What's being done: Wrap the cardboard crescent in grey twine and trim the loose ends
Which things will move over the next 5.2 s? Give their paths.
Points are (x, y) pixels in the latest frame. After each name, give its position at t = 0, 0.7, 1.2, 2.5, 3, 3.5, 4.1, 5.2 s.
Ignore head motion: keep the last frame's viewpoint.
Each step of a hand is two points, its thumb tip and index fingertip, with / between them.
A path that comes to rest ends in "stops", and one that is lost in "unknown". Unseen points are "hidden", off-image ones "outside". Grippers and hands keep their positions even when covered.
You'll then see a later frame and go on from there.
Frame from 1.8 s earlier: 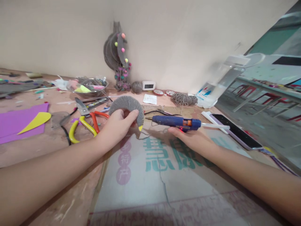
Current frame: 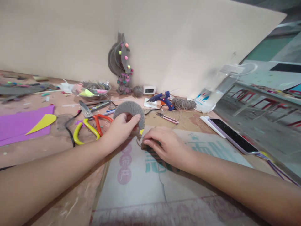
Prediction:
twine-wrapped cardboard crescent: (131, 107) (132, 110) (133, 109) (136, 110) (142, 109) (139, 108) (145, 112) (140, 108)
left hand: (141, 114)/(136, 125) (143, 116)/(138, 125) (142, 115)/(136, 126) (145, 117)/(141, 127) (148, 122)/(141, 132) (147, 120)/(140, 129) (146, 118)/(143, 125) (147, 120)/(141, 126)
right hand: (145, 142)/(144, 144) (155, 127)/(152, 118) (148, 135)/(148, 128) (155, 123)/(150, 123) (152, 126)/(152, 130) (156, 124)/(156, 122) (153, 125)/(156, 131) (157, 122)/(157, 119)

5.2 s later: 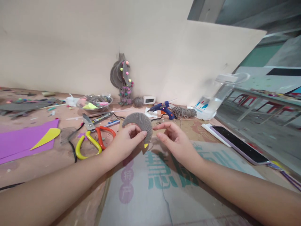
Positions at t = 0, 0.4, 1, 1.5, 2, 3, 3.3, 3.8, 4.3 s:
left hand: (147, 131)/(142, 138) (147, 131)/(141, 138) (146, 130)/(140, 140) (145, 131)/(140, 140) (149, 135)/(144, 144) (150, 136)/(144, 144) (148, 131)/(141, 141) stops
right hand: (158, 133)/(157, 130) (152, 141)/(152, 140) (153, 139)/(154, 144) (157, 135)/(153, 141) (154, 138)/(156, 144) (154, 138)/(155, 144) (151, 143)/(151, 142) (154, 140)/(153, 143) (155, 137)/(155, 147)

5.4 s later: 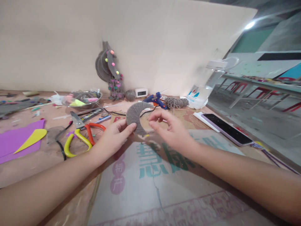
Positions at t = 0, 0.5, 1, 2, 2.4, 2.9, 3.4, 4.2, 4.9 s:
twine-wrapped cardboard crescent: (133, 113) (125, 108) (128, 109) (121, 108) (121, 107) (123, 110) stops
blue hot glue gun: (154, 99) (154, 99) (155, 98) (158, 127) (171, 122) (170, 121) (165, 128) stops
left hand: (138, 124)/(138, 130) (132, 119)/(130, 126) (133, 119)/(135, 119) (129, 116)/(129, 120) (130, 116)/(129, 120) (131, 118)/(130, 123) stops
right hand: (151, 121)/(150, 121) (169, 105)/(165, 101) (156, 106)/(157, 102) (161, 137)/(162, 138) (167, 133)/(164, 134) (162, 127)/(163, 131) (159, 134)/(163, 132) (157, 136)/(161, 131) (157, 136)/(160, 132)

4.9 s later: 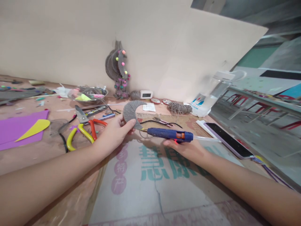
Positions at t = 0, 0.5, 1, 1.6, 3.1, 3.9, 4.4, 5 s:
twine-wrapped cardboard crescent: (129, 110) (129, 110) (129, 111) (131, 108) (136, 111) (139, 117) (142, 120) (140, 115)
blue hot glue gun: (170, 134) (170, 133) (170, 133) (175, 118) (160, 102) stops
left hand: (137, 120)/(135, 123) (137, 120)/(134, 124) (138, 120)/(136, 122) (139, 119)/(137, 122) (142, 122)/(137, 128) (140, 124)/(143, 124) (146, 140)/(145, 128) (145, 135)/(141, 125)
right hand: (162, 139)/(164, 136) (162, 138)/(166, 136) (163, 139)/(165, 136) (170, 122)/(171, 134) (167, 113)/(166, 111) (149, 140)/(149, 142) (152, 136)/(150, 138) (156, 131)/(155, 135)

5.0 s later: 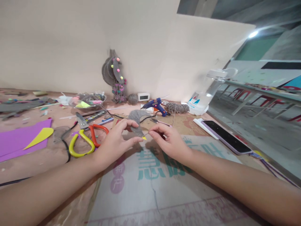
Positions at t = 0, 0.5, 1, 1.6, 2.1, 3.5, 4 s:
twine-wrapped cardboard crescent: (135, 118) (132, 116) (133, 115) (134, 117) (134, 117) (141, 124) (140, 122)
left hand: (141, 137)/(136, 128) (139, 135)/(135, 126) (139, 135)/(135, 126) (139, 137)/(136, 128) (139, 137)/(136, 128) (137, 131)/(135, 128) (143, 136)/(140, 143)
right hand: (150, 132)/(150, 136) (152, 133)/(152, 137) (153, 132)/(150, 134) (162, 117)/(161, 115) (166, 113)/(163, 111) (146, 136)/(148, 140) (146, 138)/(146, 141)

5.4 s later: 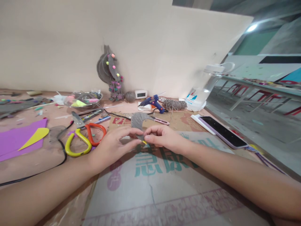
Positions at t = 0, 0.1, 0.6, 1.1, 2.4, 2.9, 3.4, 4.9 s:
twine-wrapped cardboard crescent: (137, 121) (137, 121) (137, 121) (141, 122) (138, 128) (133, 119) (130, 113) (131, 114)
right hand: (143, 138)/(144, 140) (144, 139)/(144, 140) (144, 138)/(144, 141) (146, 137)/(147, 140) (144, 136)/(145, 139) (150, 125)/(146, 126) (164, 108)/(160, 111) (160, 123)/(152, 118)

